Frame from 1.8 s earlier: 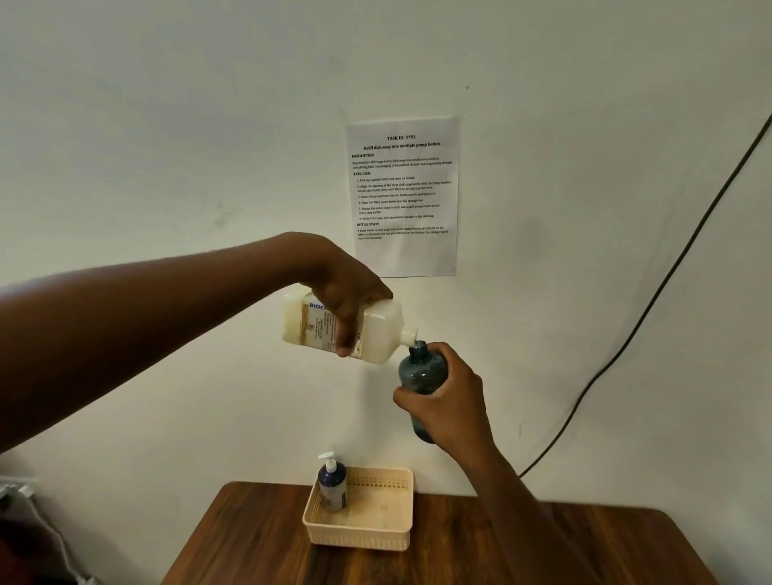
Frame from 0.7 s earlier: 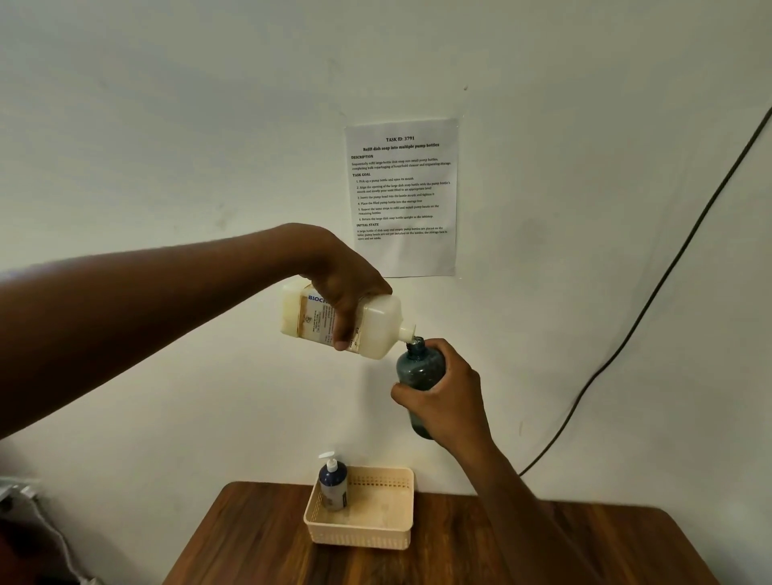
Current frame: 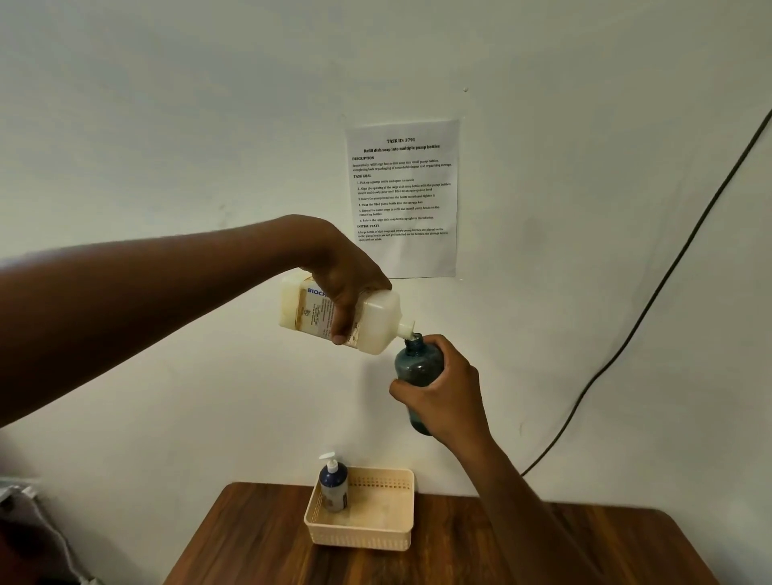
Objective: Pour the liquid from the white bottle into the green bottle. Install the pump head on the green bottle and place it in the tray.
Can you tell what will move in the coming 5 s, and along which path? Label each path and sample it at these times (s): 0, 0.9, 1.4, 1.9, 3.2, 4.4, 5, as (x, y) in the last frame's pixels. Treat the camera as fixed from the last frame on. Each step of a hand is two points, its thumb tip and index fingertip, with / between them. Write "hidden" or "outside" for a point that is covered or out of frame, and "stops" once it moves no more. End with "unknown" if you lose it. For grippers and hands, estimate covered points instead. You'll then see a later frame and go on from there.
large white soap bottle: (344, 314) (343, 308) (335, 323) (316, 388) outside outside outside
green bottle: (420, 381) (420, 378) (414, 379) (387, 401) (300, 515) (501, 541) outside
left hand: (348, 342)/(375, 311) (348, 339)/(377, 308) (339, 349)/(366, 317) (321, 406)/(339, 366) outside outside/(440, 567) outside
right hand: (388, 383)/(412, 344) (388, 380)/(412, 342) (381, 379)/(409, 341) (354, 402)/(382, 363) (271, 527)/(292, 484) (467, 545)/(493, 507) outside/(578, 561)

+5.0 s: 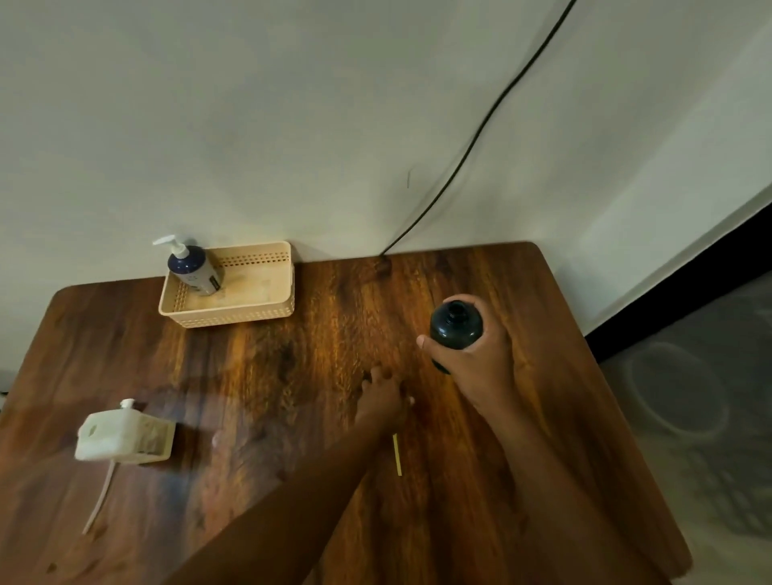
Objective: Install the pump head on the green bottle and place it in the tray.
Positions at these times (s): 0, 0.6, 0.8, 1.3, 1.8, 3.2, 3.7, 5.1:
green bottle: (455, 334) (386, 310) (320, 291) (91, 202) outside (64, 94) (41, 73) outside
dark green pump head with yellow tube: (394, 437) (329, 382) (257, 339) outside hidden outside outside hidden
left hand: (411, 400)/(402, 379) (338, 365)/(338, 355) (266, 327)/(262, 307) outside unknown
right hand: (418, 341)/(446, 303) (347, 325)/(374, 282) (278, 307)/(310, 258) (9, 211)/(57, 132) outside outside outside outside

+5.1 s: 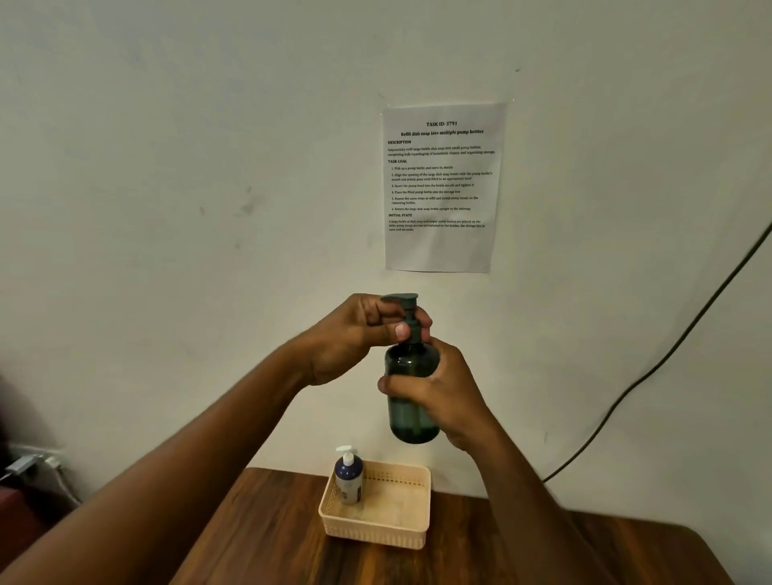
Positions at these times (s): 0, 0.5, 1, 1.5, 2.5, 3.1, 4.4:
green bottle: (413, 391) (418, 387) (416, 387) (418, 383) (394, 402) (378, 435) (374, 476)
dark green pump head with yellow tube: (409, 316) (413, 312) (412, 311) (417, 307) (389, 351) (379, 404) (375, 457)
left hand: (409, 329)/(426, 325) (417, 325)/(425, 319) (418, 319)/(409, 315) (421, 322)/(423, 319) (336, 378)/(323, 344) (332, 426)/(316, 390) (310, 477)/(296, 451)
right hand: (379, 382)/(393, 348) (385, 376)/(401, 346) (381, 374)/(401, 338) (383, 369)/(402, 336) (362, 399)/(385, 368) (355, 437)/(378, 411) (361, 489)/(375, 455)

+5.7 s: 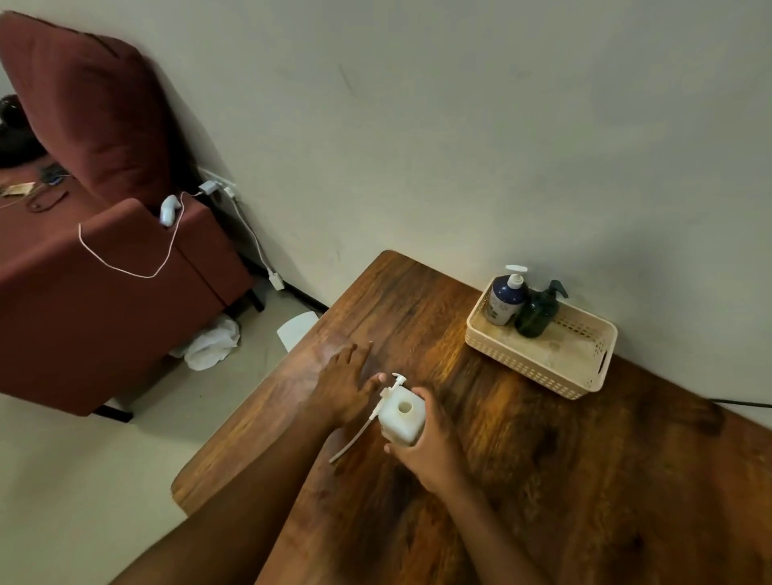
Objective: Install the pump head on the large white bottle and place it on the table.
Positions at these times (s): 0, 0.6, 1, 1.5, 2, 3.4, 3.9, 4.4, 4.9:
large white soap bottle: (403, 419) (446, 403) (545, 404) outside outside outside outside outside outside
white pump head with tube: (381, 403) (397, 387) (440, 378) (681, 269) hidden hidden hidden hidden hidden
left hand: (383, 371)/(369, 340) (401, 391)/(403, 378) (449, 384)/(456, 361) (680, 261)/(691, 207) unknown
right hand: (380, 447)/(413, 388) (428, 420)/(463, 378) (527, 413)/(574, 370) outside outside unknown

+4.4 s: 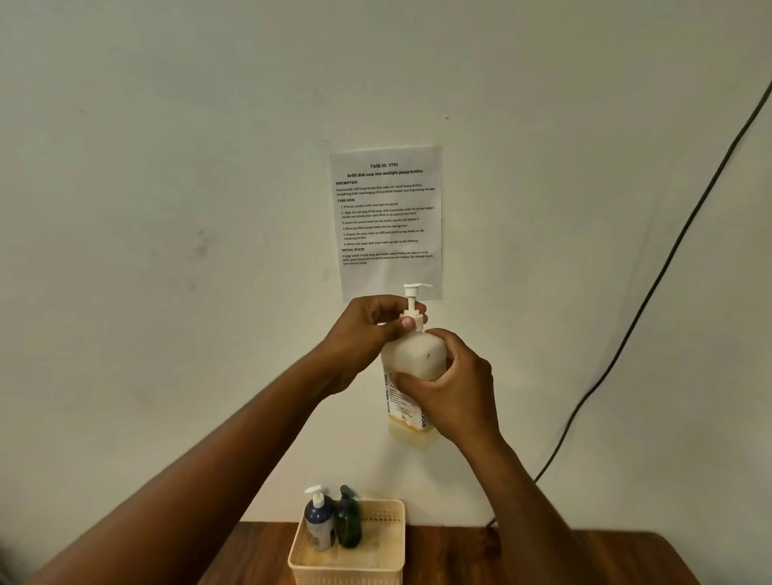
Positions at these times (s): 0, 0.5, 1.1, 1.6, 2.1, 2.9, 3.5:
large white soap bottle: (414, 388) (409, 392) (414, 395) (412, 391) (421, 403) (457, 426) (470, 474)
white pump head with tube: (414, 310) (415, 311) (416, 314) (414, 307) (409, 315) (454, 367) (470, 431)
left hand: (410, 322)/(421, 315) (408, 315)/(426, 312) (413, 312)/(427, 317) (414, 312)/(429, 307) (419, 322)/(420, 337) (404, 398)/(386, 352) (420, 454)/(402, 411)
right hand: (393, 368)/(427, 332) (393, 375)/(419, 335) (395, 377)/(421, 334) (395, 375)/(418, 331) (402, 389)/(420, 340) (445, 424)/(459, 380) (466, 478)/(472, 435)

